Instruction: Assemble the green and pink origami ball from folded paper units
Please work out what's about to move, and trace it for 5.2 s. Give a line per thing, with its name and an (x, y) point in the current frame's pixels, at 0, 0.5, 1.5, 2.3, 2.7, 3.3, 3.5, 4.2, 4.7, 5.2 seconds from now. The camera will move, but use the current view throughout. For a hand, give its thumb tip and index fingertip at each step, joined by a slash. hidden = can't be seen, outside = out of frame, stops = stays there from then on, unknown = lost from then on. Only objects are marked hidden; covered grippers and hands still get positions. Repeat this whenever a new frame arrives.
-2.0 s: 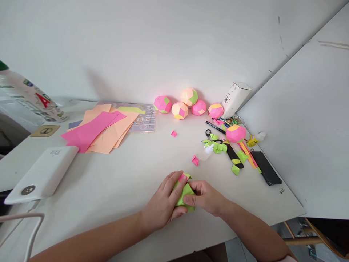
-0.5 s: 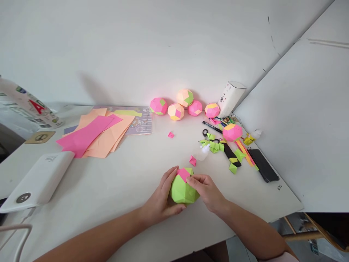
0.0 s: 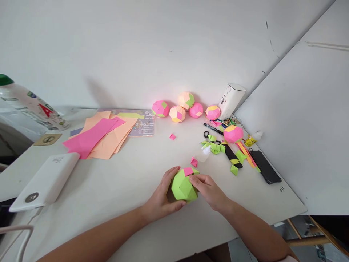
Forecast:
green and pink origami ball: (185, 185) (182, 187) (181, 183) (181, 180) (183, 177) (180, 178) (179, 179) (187, 175) (175, 175) (175, 178)
right hand: (189, 174)/(192, 189) (193, 177)/(184, 169) (196, 174)/(198, 170) (200, 172)/(192, 166) (190, 176)/(187, 173) (194, 166)/(189, 173) (192, 167)/(190, 175) (199, 161)/(198, 169) (184, 192)/(184, 194) (189, 188)/(184, 183)

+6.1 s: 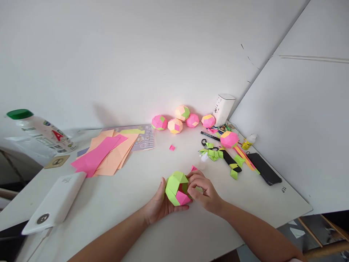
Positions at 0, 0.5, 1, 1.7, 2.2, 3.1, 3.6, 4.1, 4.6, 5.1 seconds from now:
green and pink origami ball: (178, 189) (175, 187) (166, 174) (174, 183) (174, 185) (175, 185) (175, 185) (175, 185) (177, 188) (178, 188)
green folded paper unit: hidden hidden hidden (213, 153) (194, 182) (185, 189) (187, 188) (186, 190) (184, 192) (184, 193)
left hand: (165, 176)/(188, 183) (165, 181)/(181, 177) (155, 167)/(169, 164) (165, 174)/(179, 173) (169, 176)/(182, 176) (169, 177)/(181, 175) (169, 177)/(184, 177) (169, 177)/(180, 175) (171, 181)/(178, 176) (169, 181)/(179, 176)
right hand: (188, 189)/(190, 197) (188, 192)/(189, 196) (197, 174)/(199, 183) (214, 159)/(213, 162) (195, 174)/(196, 179) (189, 189)/(188, 185) (192, 188)/(186, 181) (188, 189)/(188, 188) (186, 191)/(186, 188) (185, 189)/(188, 188)

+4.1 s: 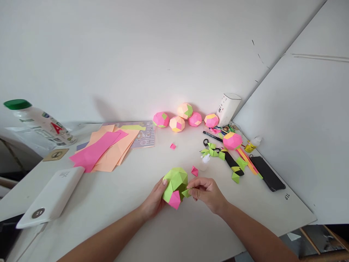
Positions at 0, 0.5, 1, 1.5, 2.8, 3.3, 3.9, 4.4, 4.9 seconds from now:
green and pink origami ball: (175, 187) (177, 190) (178, 190) (178, 189) (182, 187) (183, 188) (184, 185) (183, 180) (183, 179)
green folded paper unit: (186, 193) (183, 195) (184, 195) (186, 191) (186, 191) (187, 191) (191, 186) (192, 185) (186, 198)
left hand: (168, 178)/(180, 176) (171, 182)/(178, 176) (169, 181)/(179, 176) (169, 183)/(178, 176) (183, 204)/(175, 171) (185, 207)/(176, 171) (183, 201)/(176, 171) (176, 194)/(174, 168) (177, 208)/(178, 206)
right hand: (188, 192)/(188, 190) (186, 194)/(186, 190) (185, 192)/(188, 190) (187, 189)/(190, 188) (187, 188)/(189, 188) (188, 186)/(189, 187) (193, 182)/(194, 182) (195, 178)/(197, 179) (193, 199)/(192, 201)

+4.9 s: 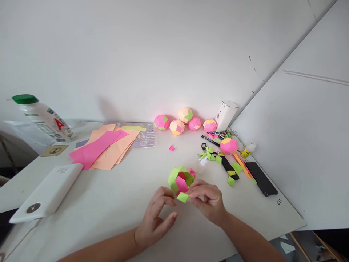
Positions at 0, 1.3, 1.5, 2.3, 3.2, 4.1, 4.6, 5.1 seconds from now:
green folded paper unit: (183, 197) (186, 218) (184, 213) (180, 215) stops
translucent white glue bottle: (203, 164) (207, 163) (212, 167) (204, 196) (203, 191) stops
left hand: (174, 207)/(175, 206) (187, 217)/(184, 222) (184, 212)/(182, 216) (182, 209)/(181, 210) stops
right hand: (190, 198)/(190, 200) (202, 167)/(203, 159) (207, 173)/(211, 159) (199, 205)/(204, 191) (198, 195)/(201, 187) (197, 189)/(202, 182) stops

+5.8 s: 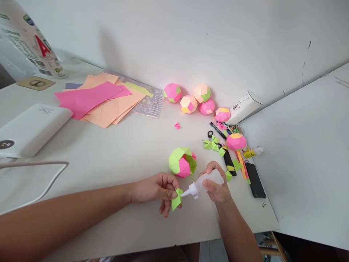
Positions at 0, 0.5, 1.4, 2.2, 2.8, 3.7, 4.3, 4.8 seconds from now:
translucent white glue bottle: (208, 181) (206, 180) (208, 183) (209, 187) (218, 177) (204, 151) stops
right hand: (203, 181)/(208, 174) (202, 181)/(206, 173) (204, 186)/(208, 178) (204, 192)/(210, 182) (215, 175)/(219, 171) (193, 149)/(202, 146) (192, 151)/(199, 147) (192, 151)/(200, 148)

